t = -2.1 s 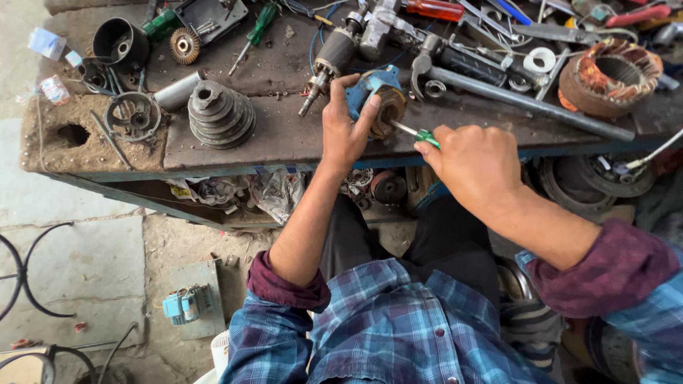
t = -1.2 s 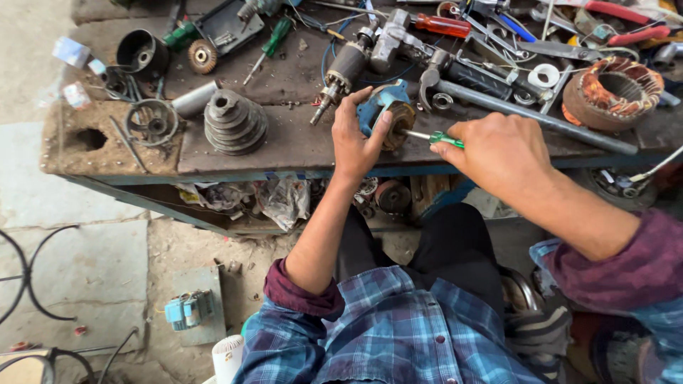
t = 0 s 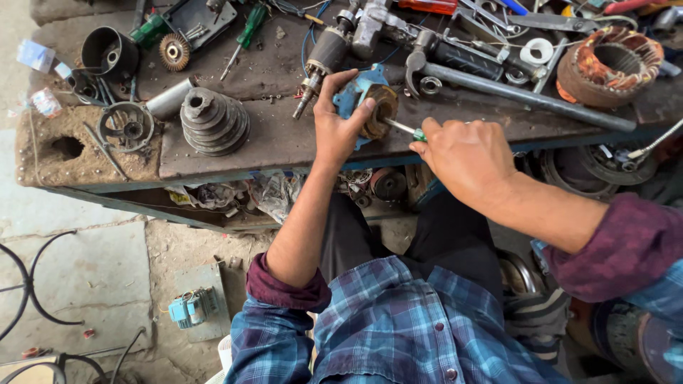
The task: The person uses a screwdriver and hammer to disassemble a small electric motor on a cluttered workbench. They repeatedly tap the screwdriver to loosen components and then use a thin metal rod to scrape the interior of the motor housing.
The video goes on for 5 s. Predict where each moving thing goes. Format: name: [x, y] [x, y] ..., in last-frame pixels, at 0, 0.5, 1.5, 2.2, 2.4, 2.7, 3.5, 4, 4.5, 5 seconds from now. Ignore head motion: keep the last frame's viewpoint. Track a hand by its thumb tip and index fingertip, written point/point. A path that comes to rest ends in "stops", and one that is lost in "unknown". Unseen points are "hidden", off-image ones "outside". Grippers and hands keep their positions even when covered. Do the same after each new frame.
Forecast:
blue motor housing with rusty center: [369, 106] [372, 111] [374, 113] [374, 107] [375, 110] [376, 112] [374, 111] [373, 114] [377, 117] [371, 126]
green-handled screwdriver: [419, 134] [421, 104] [426, 129] [422, 136] [419, 140] [417, 128] [419, 141] [414, 130] [411, 140] [403, 155]
left hand: [370, 102]/[355, 75] [365, 99]/[356, 77] [365, 96]/[356, 73] [366, 101]/[355, 78] [367, 99]/[356, 77] [370, 104]/[360, 79] [367, 99]/[355, 78] [362, 71]/[339, 93] [352, 81]/[339, 103] [349, 88]/[334, 110]
right hand: [410, 151]/[437, 140] [414, 125]/[427, 97] [414, 140]/[437, 128] [409, 151]/[439, 145] [406, 152]/[434, 146] [409, 146]/[442, 137] [405, 153]/[432, 147] [406, 149]/[435, 142] [399, 151]/[427, 145] [392, 165]/[417, 164]

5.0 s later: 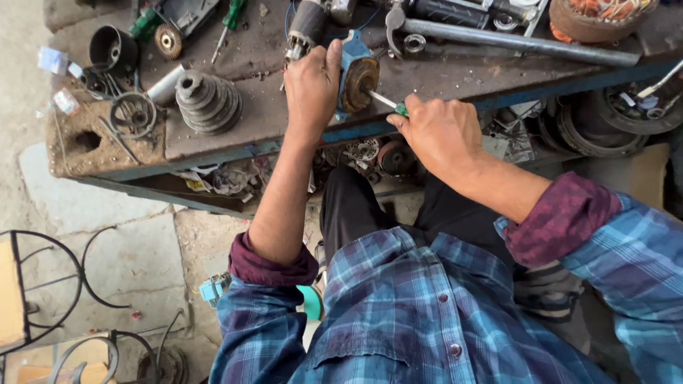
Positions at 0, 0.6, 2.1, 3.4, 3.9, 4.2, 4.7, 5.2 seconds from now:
blue motor housing with rusty center: [357, 77] [354, 75] [357, 86] [343, 94] stops
green-handled screwdriver: [401, 109] [399, 71] [386, 76] hidden [293, 68] [294, 67] [327, 54] [373, 36]
claw hammer with steel handle: [506, 42] [506, 42] [506, 42] [506, 42] [506, 42] [528, 50] [528, 12] outside
left hand: [338, 43]/[327, 70] [337, 40]/[326, 66] [320, 61]/[331, 87] [347, 102]/[334, 71] [318, 43]/[315, 68] [322, 48]/[316, 74] [359, 47]/[351, 65] [401, 43]/[382, 52]
right hand: [390, 121]/[417, 117] [394, 89]/[426, 60] [393, 92]/[411, 55] [309, 82]/[264, 48] [470, 13]/outside [499, 56]/[525, 27] [517, 21]/[542, 5] outside/[564, 6]

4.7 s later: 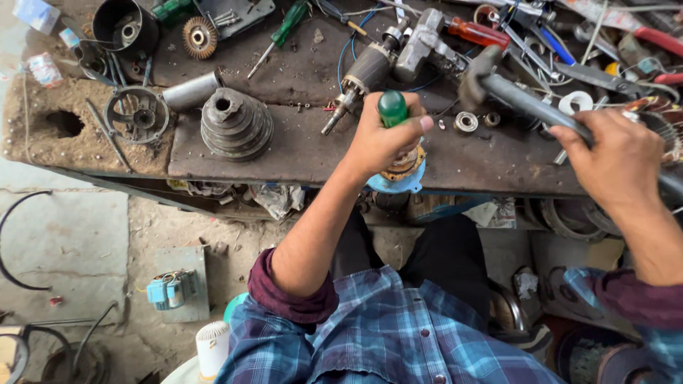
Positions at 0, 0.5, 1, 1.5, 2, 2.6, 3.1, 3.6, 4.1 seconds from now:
green-handled screwdriver: [393, 113] [439, 110] [451, 97] [450, 87] [464, 97] [465, 90] [472, 90] [490, 88] [479, 83]
claw hammer with steel handle: [563, 124] [577, 110] [628, 88] [595, 99] [659, 86] [657, 98] [632, 98] [622, 109] [612, 120]
left hand: [429, 120]/[413, 132] [465, 127]/[443, 127] [472, 112]/[454, 114] [477, 104]/[459, 112] [482, 113]/[469, 116] [479, 109]/[459, 111] [487, 108]/[475, 109] [500, 109]/[484, 104] [492, 103]/[480, 106]
right hand: [556, 132]/[579, 125] [621, 145]/[619, 154] [642, 148]/[630, 170] [651, 153]/[633, 178] [648, 150]/[632, 177] [648, 150]/[629, 177] [652, 143]/[633, 173] [651, 143]/[629, 174] [661, 170]/[636, 202]

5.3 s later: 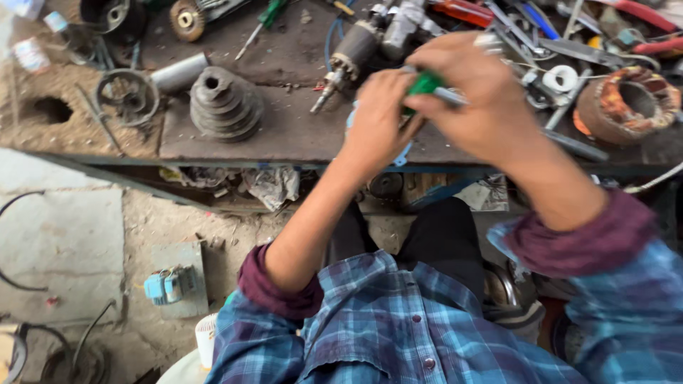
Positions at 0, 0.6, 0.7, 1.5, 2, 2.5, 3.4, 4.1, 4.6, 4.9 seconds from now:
blue motor housing with rusty center: [384, 137] [384, 137] [393, 132] [430, 131] [423, 124] [432, 132] [427, 132] [433, 136] [439, 138] [400, 130]
green-handled screwdriver: [422, 92] [435, 108] [439, 113] [472, 159] [459, 153] [475, 163] [454, 170] [460, 162] [439, 160] [482, 182]
left hand: [431, 108]/[419, 70] [397, 157]/[361, 117] [403, 148]/[352, 105] [417, 164]/[420, 106] [410, 151]/[405, 86] [423, 167]/[417, 112] [421, 116]/[409, 109] [435, 122]/[432, 110] [437, 137]/[429, 121] [386, 102]/[376, 101]
right hand: [420, 105]/[433, 67] [444, 90]/[463, 82] [444, 103]/[463, 92] [475, 168]/[475, 151] [461, 155]/[465, 132] [473, 176]/[475, 156] [451, 181]/[460, 163] [464, 166]/[465, 157] [433, 162]/[437, 157] [485, 198]/[488, 186]

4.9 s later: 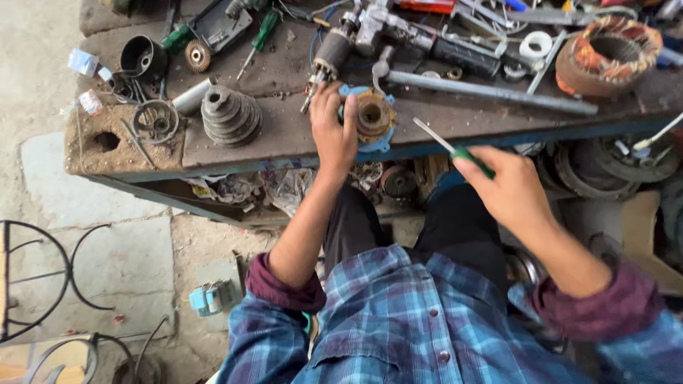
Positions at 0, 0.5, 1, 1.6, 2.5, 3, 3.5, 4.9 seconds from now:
green-handled screwdriver: [457, 151] [483, 201] [487, 222] [467, 229] [6, 52] hidden hidden [304, 124]
left hand: [354, 96]/[347, 97] [400, 135]/[391, 115] [417, 155]/[405, 122] [462, 245]/[473, 222] [61, 59]/[1, 27] unknown
right hand: [460, 165]/[466, 155] [482, 211]/[483, 210] [486, 230]/[487, 228] [465, 241]/[471, 207] outside unknown

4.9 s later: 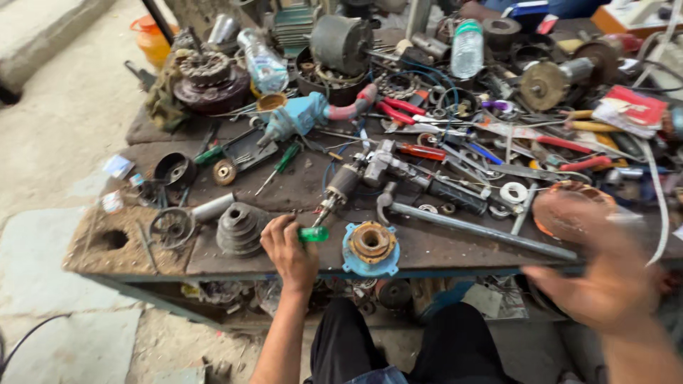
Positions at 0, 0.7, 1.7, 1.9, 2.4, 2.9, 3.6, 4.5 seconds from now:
green-handled screwdriver: [305, 235] [305, 238] [308, 237] [319, 235] [328, 238] [357, 245] [316, 307] [311, 244]
left hand: [304, 236]/[298, 225] [303, 234]/[299, 222] [308, 236]/[302, 224] [316, 236]/[311, 223] [331, 238]/[327, 226] [376, 248]/[350, 237] [336, 295]/[324, 292] [320, 228]/[305, 239]
right hand: [526, 267]/[549, 213] [481, 232]/[485, 235] [485, 230]/[488, 242] [489, 235]/[491, 243] [480, 229]/[484, 236] [474, 232]/[478, 239] [480, 235]/[484, 242] [484, 233]/[489, 244]

